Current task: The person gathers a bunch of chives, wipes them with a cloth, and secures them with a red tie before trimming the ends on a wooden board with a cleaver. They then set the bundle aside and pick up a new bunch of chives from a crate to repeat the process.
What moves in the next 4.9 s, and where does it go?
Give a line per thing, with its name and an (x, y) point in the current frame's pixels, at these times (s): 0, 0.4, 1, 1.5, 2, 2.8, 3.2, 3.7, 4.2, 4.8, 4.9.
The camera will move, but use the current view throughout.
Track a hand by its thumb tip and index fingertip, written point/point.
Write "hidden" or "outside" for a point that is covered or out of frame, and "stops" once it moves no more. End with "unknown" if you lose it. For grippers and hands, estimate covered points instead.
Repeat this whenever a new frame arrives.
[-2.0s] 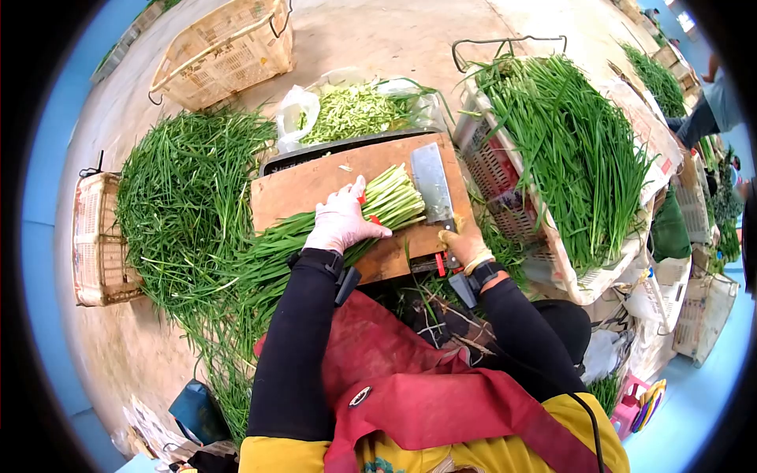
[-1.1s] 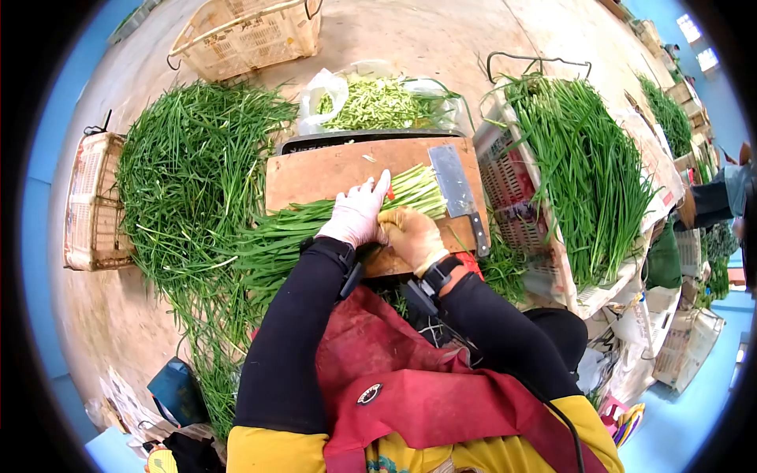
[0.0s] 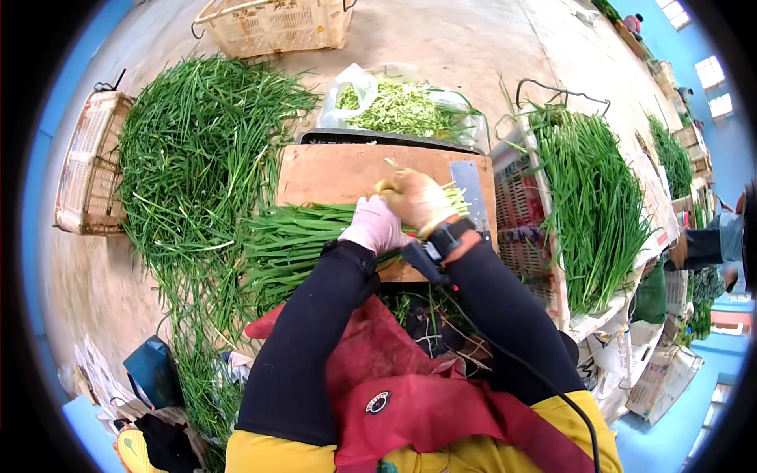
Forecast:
bunch of green chives: (343, 227) (352, 230) (353, 227) (353, 229) (358, 230) (358, 230) (346, 233) (348, 232) (358, 223) (350, 222) (345, 224)
red tie: (408, 212) (407, 222) (407, 226) (412, 227) (413, 228) hidden hidden (421, 234) (415, 214) hidden hidden
left hand: (419, 235)/(406, 200) (413, 241)/(413, 186) (413, 229)/(403, 193) (421, 245)/(404, 194) (423, 253)/(407, 191) (416, 238)/(410, 198) (416, 229)/(413, 214) (412, 216)/(412, 220) (412, 200)/(412, 201) (416, 195)/(411, 195) (416, 195)/(411, 196)
right hand: (383, 192)/(385, 189) (412, 239)/(411, 221) (405, 223)/(404, 215) (437, 201)/(431, 182) (456, 201)/(453, 195) (415, 224)/(411, 219) (420, 223)/(418, 224) (427, 220)/(424, 220) (420, 221)/(418, 217) (421, 208)/(415, 208) (419, 209)/(414, 208)

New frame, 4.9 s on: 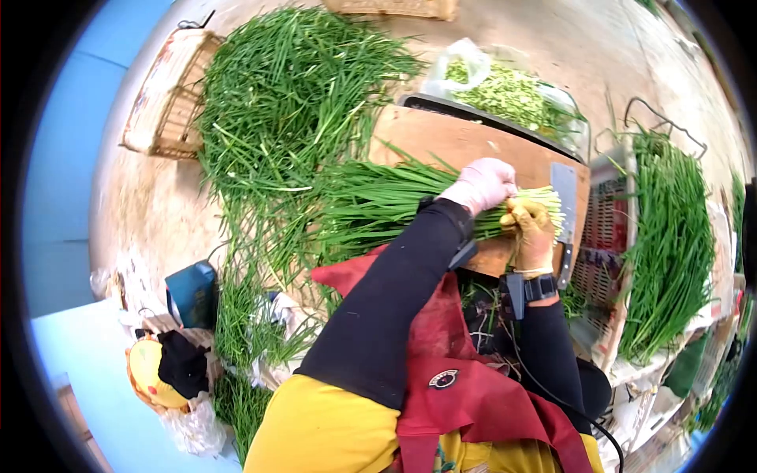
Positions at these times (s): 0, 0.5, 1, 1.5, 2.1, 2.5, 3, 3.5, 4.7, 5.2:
bunch of green chives: (435, 197) (446, 199) (446, 195) (447, 194) (448, 196) (428, 194) (418, 187) (431, 193) (452, 200) (470, 204)
red tie: hidden hidden hidden (521, 197) (512, 217) (513, 226) hidden hidden (504, 208) hidden
left hand: (514, 187)/(509, 187) (511, 186)/(510, 187) (516, 187)/(509, 186) (518, 196)/(525, 187) (498, 215)/(513, 215) (512, 220)/(505, 218) (511, 215)/(507, 212) (519, 196)/(519, 193) (506, 185)/(502, 172) (536, 242)/(548, 180)
right hand: (515, 203)/(510, 201) (511, 198)/(510, 198) (506, 212)/(506, 208) (498, 217)/(496, 214) (534, 202)/(534, 184) (512, 192)/(516, 189) (519, 189)/(519, 189) (514, 218)/(515, 213) (500, 239)/(496, 228) (567, 238)/(581, 220)

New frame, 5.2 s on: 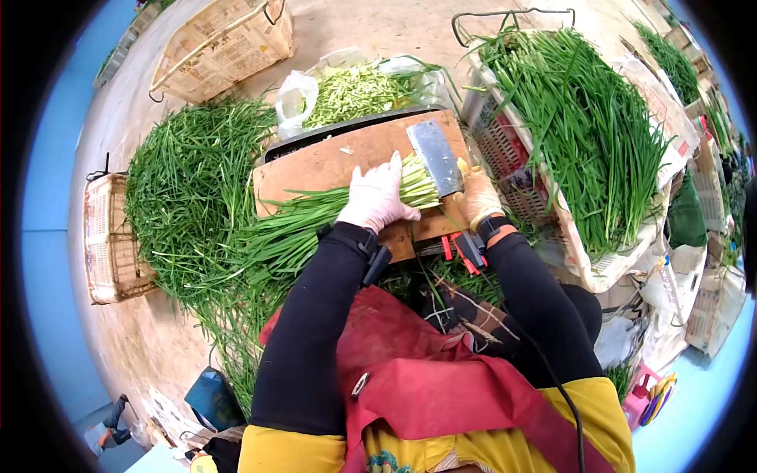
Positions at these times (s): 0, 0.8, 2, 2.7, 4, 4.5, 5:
bunch of green chives: (334, 215) (337, 215) (338, 218) (339, 215) (304, 226) (282, 177) (382, 341)
steel cleaver with black handle: (439, 167) (441, 194) (427, 182) (410, 164) (394, 126) (405, 169) (405, 169)
red tie: hidden hidden hidden hidden (325, 200) (265, 115) (360, 245)
left hand: (414, 210)/(394, 150) (411, 210)/(394, 172) (412, 207)/(395, 173) (411, 205)/(394, 167) (309, 232)/(299, 202) (281, 195)/(242, 135) (341, 369)/(331, 249)
right hand: (457, 185)/(463, 160) (468, 219)/(465, 188) (451, 208)/(443, 194) (432, 199)/(428, 191) (419, 139)/(415, 127) (381, 221)/(406, 135) (420, 391)/(412, 315)

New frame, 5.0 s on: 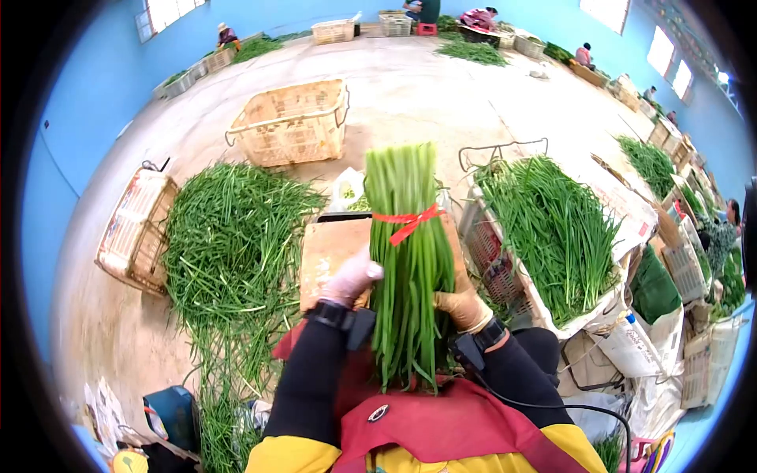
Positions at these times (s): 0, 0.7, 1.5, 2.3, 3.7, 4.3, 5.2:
bunch of green chives: (409, 266) (410, 297) (426, 297) (428, 279) (402, 239) (342, 260) (341, 264)
steel cleaver with black handle: (419, 233) (419, 233) (419, 233) (419, 233) (419, 233) (433, 252) (381, 252)
red tie: (408, 220) (417, 265) (435, 265) (435, 235) (405, 233) (364, 253) (359, 256)
left hand: (390, 267)/(392, 227) (395, 296)/(411, 268) (418, 300)/(428, 271) (431, 301)/(424, 247) (402, 275)/(371, 210) (331, 275)/(345, 231) (333, 274)/(343, 246)
right hand: (426, 295)/(425, 258) (432, 212)/(434, 216) (460, 195)/(458, 189) (457, 250)/(460, 227) (488, 204)/(482, 211) (443, 281)/(454, 265) (395, 271)/(396, 264)

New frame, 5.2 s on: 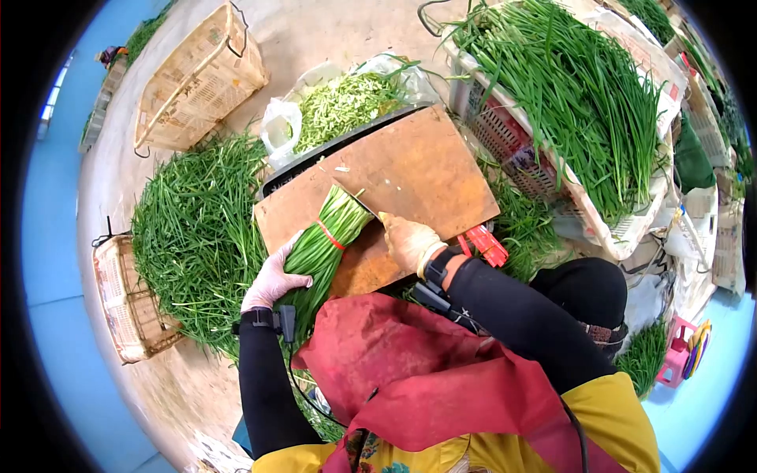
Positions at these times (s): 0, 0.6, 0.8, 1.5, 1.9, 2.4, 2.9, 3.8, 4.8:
bunch of green chives: (313, 260) (302, 400) (332, 451) (353, 420) (349, 429) (575, 428) (663, 364) hidden hidden
steel cleaver with black handle: (360, 202) (393, 205) stops
red tie: (330, 236) (296, 396) (331, 448) (354, 396) (324, 382) (680, 377) (701, 366) hidden hidden
left hand: (310, 283)/(303, 231) (282, 434)/(278, 363) (312, 468)/(310, 419) (333, 448)/(335, 418) (319, 455)/(318, 418) (555, 466)/(543, 434) (574, 408)/(603, 365) (510, 351)/(516, 313) (456, 302)/(448, 273)
right hand: (390, 232)/(388, 217) (376, 392)/(309, 325) (416, 321)/(393, 291) (455, 347)/(432, 318) outside/(400, 429) outside/(562, 403) (675, 369)/(675, 362) (620, 336)/(620, 328) (502, 253)/(503, 242)

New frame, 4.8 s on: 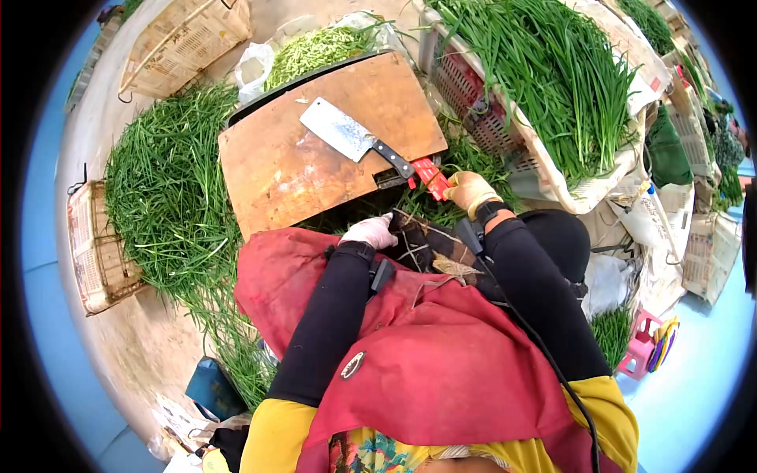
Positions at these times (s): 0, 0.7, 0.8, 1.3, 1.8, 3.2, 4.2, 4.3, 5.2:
steel cleaver with black handle: (348, 136) (348, 136) (348, 136) (348, 136) (348, 136) (348, 136) (346, 132) (354, 124) (384, 112)
red tie: (440, 189) (445, 223) (369, 171) (281, 200) (316, 211) (334, 166) (325, 123) (333, 131) (342, 127)
left hand: (399, 236)/(394, 208) (442, 194)/(466, 185) (424, 189)/(455, 182) (326, 191)/(350, 177) (355, 212)/(396, 193) (287, 136)/(288, 134) (345, 157)/(353, 153) (345, 158)/(353, 153) (356, 162)/(360, 151)
right hand: (448, 188)/(451, 180) (468, 242)/(462, 230) (452, 258)/(441, 248) (522, 302)/(504, 294) (510, 300)/(492, 263) (389, 230)/(383, 232) (385, 145)/(383, 118) (394, 142)/(394, 128) (590, 138)/(628, 135)

